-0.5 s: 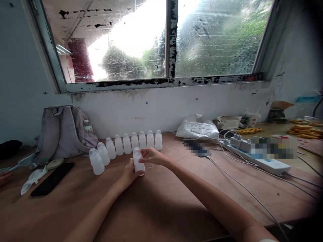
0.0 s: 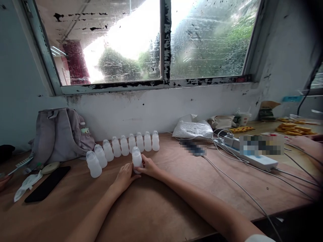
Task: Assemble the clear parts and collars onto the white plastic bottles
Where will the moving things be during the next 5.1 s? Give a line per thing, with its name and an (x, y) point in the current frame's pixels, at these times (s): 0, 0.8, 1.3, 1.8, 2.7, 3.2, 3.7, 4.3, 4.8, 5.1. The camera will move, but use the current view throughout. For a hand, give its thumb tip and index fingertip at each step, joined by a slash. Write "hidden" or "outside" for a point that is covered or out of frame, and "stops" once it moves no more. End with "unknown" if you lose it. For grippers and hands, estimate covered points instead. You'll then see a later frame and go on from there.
white plastic baby bottle: (137, 160) (168, 142) (164, 141) stops
white plastic baby bottle: (93, 165) (93, 165) (93, 165) (93, 165) (93, 165) (93, 165) (93, 165) (91, 162) (136, 171) (135, 173)
clear dome bottle cap: (90, 155) (90, 155) (90, 155) (90, 155) (90, 155) (90, 155) (90, 155) (87, 154) (146, 171) (147, 173)
left hand: (139, 174)/(136, 165) (138, 172)/(136, 167) (138, 171)/(137, 167) (138, 172)/(137, 167) (138, 172)/(137, 166) (138, 172)/(137, 167) (128, 161)/(128, 153) (96, 156)/(87, 154) (145, 176)/(143, 165) (146, 176)/(143, 167)
right hand: (137, 169)/(138, 162) (166, 151)/(167, 145) (163, 150)/(165, 147) unknown

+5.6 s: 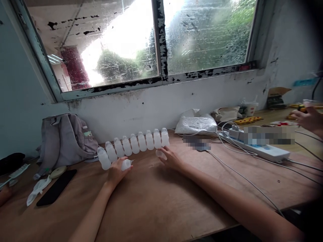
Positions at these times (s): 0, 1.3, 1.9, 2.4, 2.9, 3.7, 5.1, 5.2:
white plastic baby bottle: (122, 166) (149, 171) (145, 170) (154, 182) (150, 184) (140, 179) (142, 182) (143, 184)
clear dome bottle cap: (160, 154) (171, 152) stops
white screw collar ring: (127, 164) (155, 163) (152, 164) (159, 167) (157, 167) (150, 168) (153, 170) (154, 172)
clear silicone nipple: (131, 162) (158, 159) (160, 161) (161, 162) (161, 160) (154, 165) (156, 166) (157, 168)
left hand: (131, 166)/(128, 159) (152, 177)/(149, 168) (149, 174)/(143, 167) (158, 181)/(154, 185) (147, 171)/(158, 188) (139, 167)/(145, 186) (143, 171)/(150, 188) (144, 173)/(152, 188)
right hand: (161, 157)/(158, 151) (157, 165)/(152, 161) (151, 166)/(151, 166) (153, 162)/(161, 170) (152, 160)/(158, 168) (151, 165)/(151, 161) (155, 158)/(160, 167) (154, 161)/(161, 170)

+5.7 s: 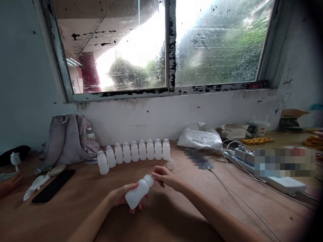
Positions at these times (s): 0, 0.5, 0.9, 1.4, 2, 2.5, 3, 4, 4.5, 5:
white plastic baby bottle: (137, 194) (126, 175) (95, 172) stops
white plastic baby bottle: (103, 163) (103, 163) (103, 163) (103, 163) (103, 163) (103, 163) (103, 163) (103, 163) (103, 162) (124, 169)
clear dome bottle cap: (101, 154) (101, 154) (101, 154) (101, 154) (101, 154) (101, 154) (101, 154) (101, 154) (103, 155) (119, 160)
white screw collar ring: (148, 180) (154, 174) (153, 177) (151, 178) (153, 180) (146, 179) (124, 171) stops
clear silicone nipple: (153, 175) (157, 171) (155, 175) (154, 175) (152, 176) (150, 176) (150, 171) (146, 168) stops
left hand: (138, 181)/(147, 197) (127, 179)/(128, 172) (99, 172)/(93, 171) (99, 174)/(88, 167) (154, 186)/(151, 168) (149, 180)/(146, 174) (126, 173)/(123, 166) (123, 167)/(124, 161) (107, 159)/(105, 153) (123, 166)/(119, 158)
right hand: (152, 173)/(155, 177) (159, 169)/(157, 169) (155, 176)/(153, 173) (153, 177)/(153, 174) (155, 178)/(155, 177) (152, 176)/(155, 176) (154, 171)/(150, 168) (150, 171)/(149, 171) stops

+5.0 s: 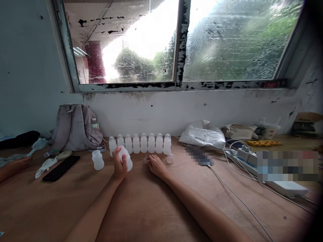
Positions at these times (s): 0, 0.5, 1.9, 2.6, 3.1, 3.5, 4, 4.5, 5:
white plastic baby bottle: (125, 159) (143, 163) (143, 169) (144, 169) (146, 171) (144, 174) (140, 169) (145, 174) (144, 169)
clear dome bottle cap: (121, 150) (142, 154) (163, 148) (166, 158) (166, 161) stops
white screw collar ring: hidden hidden (143, 157) (143, 157) (145, 157) (147, 159) (143, 155) (147, 159) (151, 150)
clear silicone nipple: hidden hidden (142, 151) (143, 151) (146, 152) (145, 151) (145, 150) (148, 152) (152, 144)
left hand: (124, 156)/(121, 148) (148, 168)/(142, 157) (148, 167)/(150, 166) (150, 168)/(150, 166) (152, 171)/(149, 169) (150, 172)/(153, 173) (143, 161)/(148, 164) (148, 165)/(151, 164) (148, 165)/(146, 157)
right hand: (149, 161)/(147, 161) (153, 154)/(150, 155) (160, 151)/(161, 147) (166, 161)/(164, 155) (141, 153)/(142, 154) (142, 155)/(140, 156) (149, 148)/(149, 151) (146, 151)/(150, 154) (153, 143)/(152, 143)

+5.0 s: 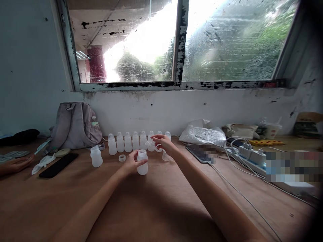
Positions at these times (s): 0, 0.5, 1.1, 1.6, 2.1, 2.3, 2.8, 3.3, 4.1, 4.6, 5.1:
white plastic baby bottle: (142, 163) (108, 146) (105, 151) stops
white screw collar ring: (150, 145) (152, 147) (151, 167) (151, 168) (149, 166) (146, 166) (138, 162) (131, 158) (128, 158) stops
clear silicone nipple: (151, 140) (154, 142) (151, 163) (151, 163) (150, 163) (148, 163) (144, 158) (150, 157) (150, 157) (148, 158) (147, 157)
left hand: (147, 160)/(145, 152) (113, 143)/(108, 136) (110, 150)/(104, 143) (115, 147)/(112, 136) (153, 169)/(149, 164) (151, 168)/(147, 164) (143, 162)/(140, 158) (133, 159)/(131, 154) (132, 159)/(131, 154) (143, 166)/(144, 162) (142, 163)/(143, 158)
right hand: (152, 139)/(151, 139) (153, 142)/(153, 142) (151, 165)/(149, 163) (152, 168)/(151, 164) (147, 168)/(151, 166) (145, 164)/(151, 164) (142, 156)/(145, 157) (152, 156)/(152, 154) (151, 159)/(150, 154) (149, 160)/(149, 160) (151, 160)/(148, 160)

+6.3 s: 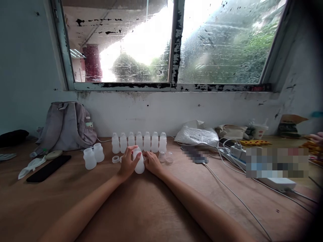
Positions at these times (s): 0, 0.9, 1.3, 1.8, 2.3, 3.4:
white plastic baby bottle: (138, 160) (143, 170) (145, 164) (147, 179) (148, 179) (142, 172)
clear dome bottle cap: (136, 150) (144, 153) (149, 145) (170, 133) (156, 150) hidden
left hand: (140, 153)/(138, 147) (150, 172)/(149, 170) (146, 165)/(152, 165) (149, 178)/(155, 182) (150, 178)/(157, 181) (147, 170)/(149, 171)
right hand: (148, 160)/(144, 157) (140, 145)/(140, 149) (146, 135)/(145, 139) (170, 125)/(171, 129) (154, 154)/(153, 149) (137, 153)/(137, 157)

